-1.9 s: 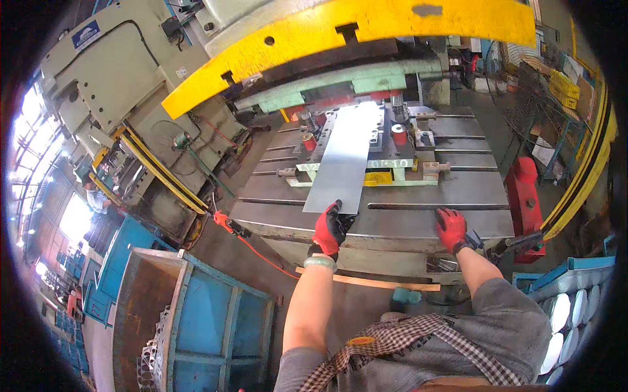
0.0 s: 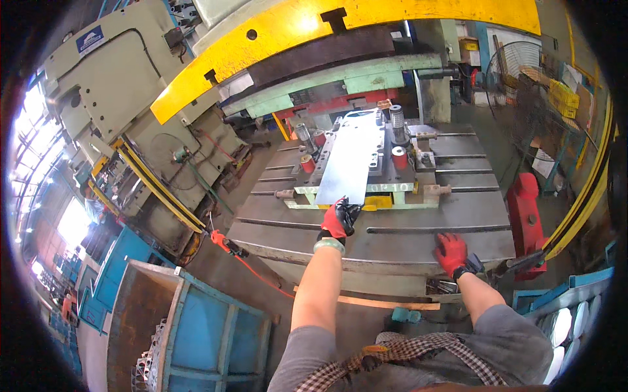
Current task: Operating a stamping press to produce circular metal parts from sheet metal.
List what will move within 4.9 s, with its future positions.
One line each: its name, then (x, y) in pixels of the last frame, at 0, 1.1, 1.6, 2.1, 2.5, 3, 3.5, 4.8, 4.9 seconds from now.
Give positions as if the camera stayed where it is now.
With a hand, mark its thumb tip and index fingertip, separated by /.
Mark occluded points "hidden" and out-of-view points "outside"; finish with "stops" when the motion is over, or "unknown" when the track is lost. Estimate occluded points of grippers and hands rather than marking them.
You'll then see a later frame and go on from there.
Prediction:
long sheet metal strip: (351, 152) (336, 165) (269, 222) (187, 337) outside (274, 386) (325, 285) (324, 261) (322, 262)
left hand: (354, 205)/(355, 202) (339, 192)/(335, 184) (207, 339)/(210, 331) unknown
right hand: (436, 251)/(441, 235) (436, 251)/(439, 236) (437, 249)/(440, 234) (436, 225)/(439, 218) (283, 327)/(256, 323) (282, 360)/(283, 355) (347, 226)/(333, 228) (446, 245)/(449, 230) (445, 245)/(448, 230)

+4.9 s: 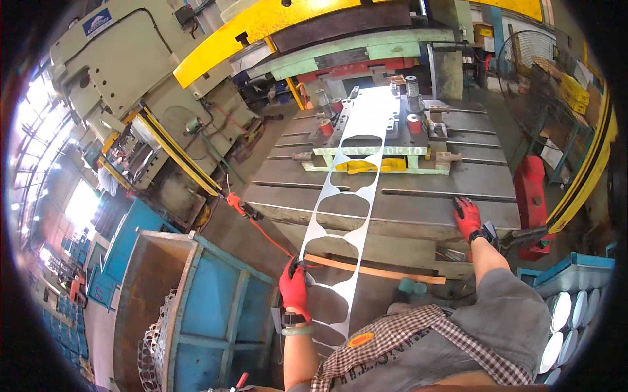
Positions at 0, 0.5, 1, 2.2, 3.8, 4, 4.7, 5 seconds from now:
long sheet metal strip: (341, 218) (341, 221) (354, 220) (348, 213) (117, 289) (115, 304) hidden hidden
left hand: (301, 265)/(300, 256) (301, 267)/(296, 254) (319, 266)/(316, 256) (320, 224)/(319, 215) (92, 312)/(89, 301) (90, 327)/(84, 320) outside outside
right hand: (455, 213)/(458, 199) (454, 214)/(458, 198) (456, 216)/(459, 202) (455, 215)/(458, 200) (442, 217)/(447, 209) (379, 247)/(380, 242) (260, 363)/(263, 365) (259, 350)/(262, 352)

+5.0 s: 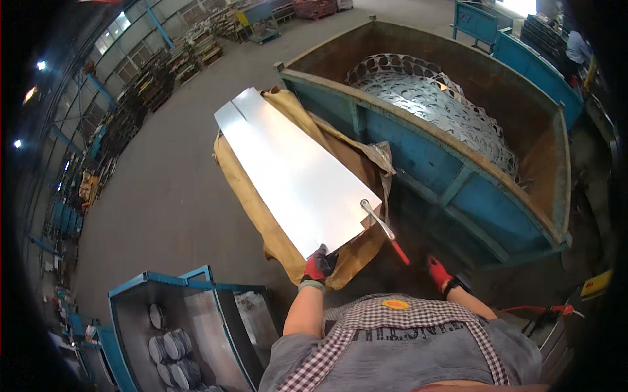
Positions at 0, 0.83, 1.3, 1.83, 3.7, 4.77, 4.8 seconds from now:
long sheet metal strip: (283, 184) (287, 280) (317, 357) outside outside outside outside
left hand: (332, 250)/(329, 249) (345, 372)/(369, 369) (309, 248)/(319, 244) (327, 257)/(331, 262) (326, 285)/(330, 260) (334, 275)/(333, 246) (332, 267)/(337, 245)
right hand: (429, 258)/(425, 256) (368, 314)/(378, 301) outside/(410, 391) unknown

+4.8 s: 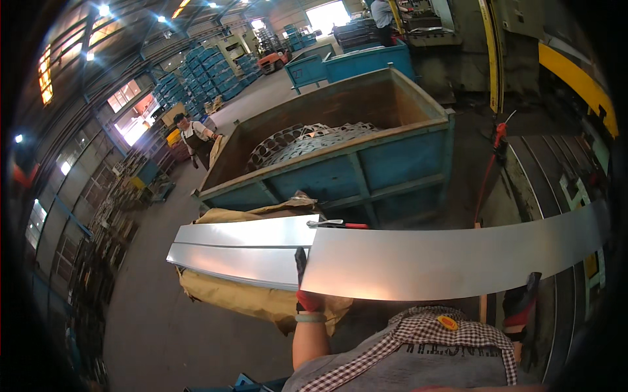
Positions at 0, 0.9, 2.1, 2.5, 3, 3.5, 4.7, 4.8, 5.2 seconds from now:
long sheet metal strip: (453, 263) (512, 247) (503, 256) (517, 255) (553, 237) (539, 244) (546, 248) (553, 243) (579, 235)
left hand: (318, 265)/(308, 251) (360, 271)/(341, 248) (365, 279)/(359, 263) (364, 296)/(364, 274) (415, 287)/(416, 261) (426, 295)/(422, 266) (419, 291)/(422, 274) (432, 294)/(436, 268) (474, 278)/(481, 253)
right hand: (534, 276)/(527, 264) (564, 260)/(558, 252) (557, 286)/(547, 271) (556, 327)/(567, 325) (550, 331)/(562, 328) stops

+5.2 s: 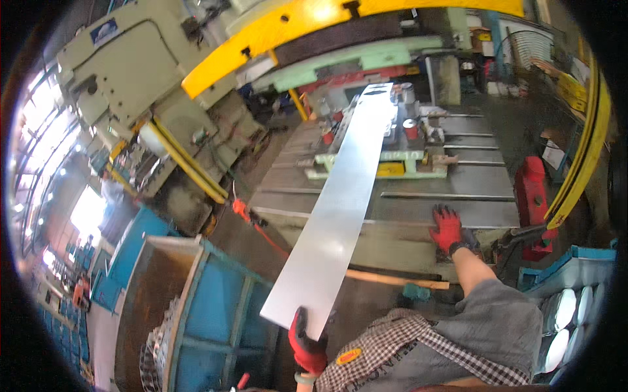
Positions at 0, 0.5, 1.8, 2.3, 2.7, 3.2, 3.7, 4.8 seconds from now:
long sheet metal strip: (343, 196) (338, 204) (346, 174) (343, 192) (352, 165) (348, 173) (342, 163) (358, 144)
left hand: (322, 326)/(302, 313) (303, 311)/(311, 304) (326, 274)/(326, 267) (325, 293)/(336, 291) (334, 246)/(339, 244) (343, 244)/(341, 237) (344, 227)/(350, 227) (349, 202)/(354, 201)

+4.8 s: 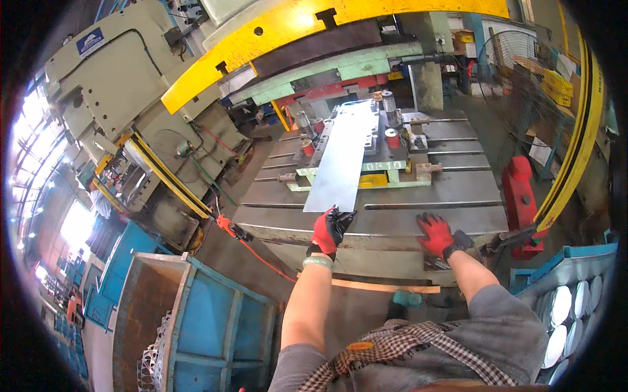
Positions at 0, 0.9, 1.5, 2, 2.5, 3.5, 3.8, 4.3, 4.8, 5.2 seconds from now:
long sheet metal strip: (345, 152) (341, 161) (349, 135) (340, 160) (332, 143) outside outside (274, 354) (307, 263) (320, 252)
left hand: (337, 211)/(342, 209) (346, 221)/(344, 213) (348, 184)/(351, 183) (342, 181)/(349, 181) (332, 164)/(328, 159) unknown
right hand: (420, 239)/(421, 220) (424, 234)/(423, 219) (425, 237)/(423, 221) (425, 236)/(422, 220) (424, 238)/(423, 222) (397, 205)/(395, 197) (291, 325)/(270, 321) (304, 329)/(301, 326) (317, 208)/(303, 214) (354, 168)/(344, 175)

